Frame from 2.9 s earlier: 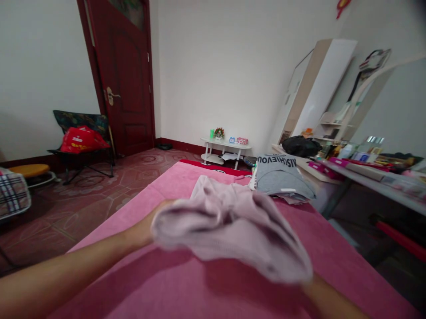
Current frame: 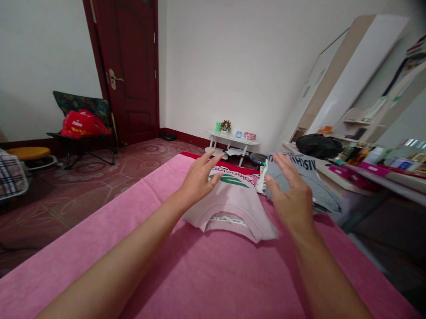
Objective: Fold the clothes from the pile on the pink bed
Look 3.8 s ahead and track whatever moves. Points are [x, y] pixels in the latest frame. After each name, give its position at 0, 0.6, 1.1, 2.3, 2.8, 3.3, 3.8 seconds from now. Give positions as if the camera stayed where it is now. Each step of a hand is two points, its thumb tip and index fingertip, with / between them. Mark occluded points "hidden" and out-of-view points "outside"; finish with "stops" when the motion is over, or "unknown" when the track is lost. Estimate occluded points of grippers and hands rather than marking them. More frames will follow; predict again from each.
pink logo sweatshirt: [230, 202] [227, 198] [229, 200] [231, 203] [363, 279] [369, 305] [374, 311]
left hand: [222, 172]/[225, 154] [227, 208]/[229, 192] [222, 201]/[235, 183] [216, 192]/[204, 177] [319, 249]/[290, 204] [314, 288]/[302, 248] [240, 220]/[241, 210]
right hand: [273, 177]/[275, 154] [231, 207]/[232, 192] [237, 204]/[244, 181] [246, 207]/[255, 191] [413, 296]/[405, 255] [330, 241]/[328, 221] [235, 267]/[231, 236]

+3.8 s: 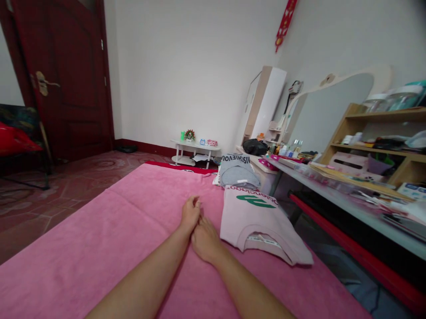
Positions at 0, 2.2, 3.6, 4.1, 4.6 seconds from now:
pink logo sweatshirt: [260, 222] [260, 222] [191, 235] [182, 218] [177, 205]
left hand: [199, 201]/[200, 195] [183, 218]/[188, 206] [82, 195]/[88, 192] [130, 181]/[127, 182] [82, 209]/[79, 214]
right hand: [195, 228]/[192, 211] [178, 274]/[170, 271] [220, 197]/[219, 193] [216, 182]/[221, 183] [234, 217]/[236, 216]

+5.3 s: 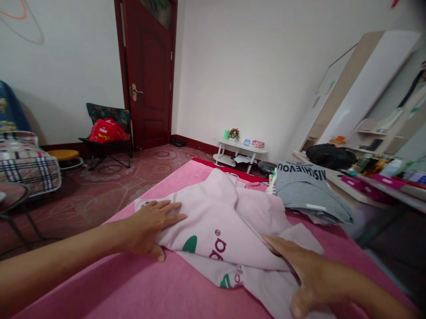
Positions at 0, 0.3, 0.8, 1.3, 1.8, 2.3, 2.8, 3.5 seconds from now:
pink logo sweatshirt: [230, 230] [225, 223] [197, 180] [198, 181] [189, 178] [184, 182] [182, 182] [181, 189]
left hand: [160, 258]/[186, 216] [172, 221]/[182, 217] [184, 191]/[184, 174] [193, 196]/[195, 179] [224, 181]/[229, 179] [206, 169]/[206, 160] [211, 169]/[211, 162] [231, 206]/[230, 197]
right hand: [295, 307]/[265, 236] [275, 252]/[261, 229] [220, 182]/[224, 172] [240, 190]/[246, 186] [238, 190]/[239, 188] [240, 191]/[238, 185] [242, 181]/[252, 172] [254, 205]/[252, 202]

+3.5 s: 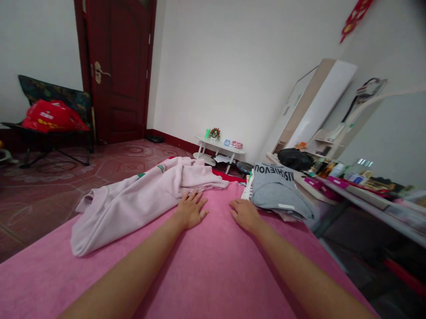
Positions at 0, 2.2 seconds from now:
grey printed T-shirt: [278, 191] [229, 229]
left hand: [209, 210]/[208, 199] [179, 175]/[170, 171]

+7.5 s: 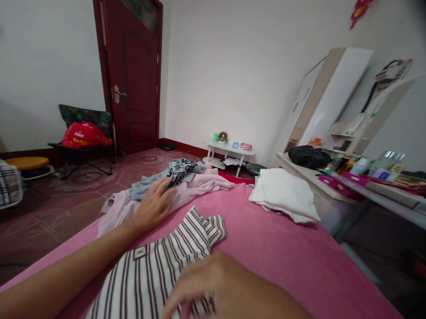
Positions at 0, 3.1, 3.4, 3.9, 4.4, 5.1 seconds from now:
striped shirt: [163, 270] [227, 263] [210, 261] [183, 166] [185, 181] [192, 187]
white trousers: [285, 192] [285, 192] [285, 192] [285, 192] [278, 189] [208, 264]
left hand: [172, 203]/[177, 192] [167, 288]/[187, 228] [156, 275]/[169, 268] [167, 188]/[171, 175] [180, 197]/[181, 182] [201, 222]/[203, 213]
right hand: [184, 309]/[174, 298] [269, 259]/[261, 222] [267, 264]/[251, 252] [257, 160]/[263, 152] [284, 197]/[290, 200] [236, 228]/[234, 214]

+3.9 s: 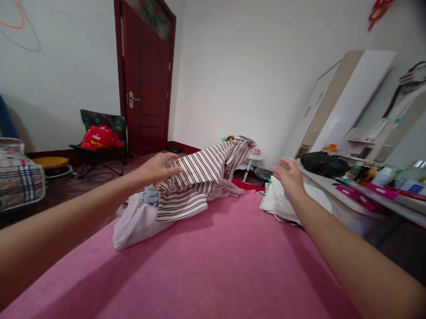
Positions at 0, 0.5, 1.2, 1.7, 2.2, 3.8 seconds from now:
striped shirt: [200, 173] [198, 187] [205, 191] stops
white trousers: [293, 200] [294, 198] [223, 276] [252, 258] [250, 247] [251, 214]
left hand: [181, 193]/[184, 180] [191, 202]/[192, 186] [214, 230]/[215, 220] [185, 196]/[189, 192] [176, 205]/[184, 209] [229, 248]/[252, 227]
right hand: [272, 167]/[278, 159] [300, 208]/[307, 211] [250, 238]/[247, 223] [306, 219]/[309, 222] [318, 221]/[325, 214] [272, 247]/[260, 238]

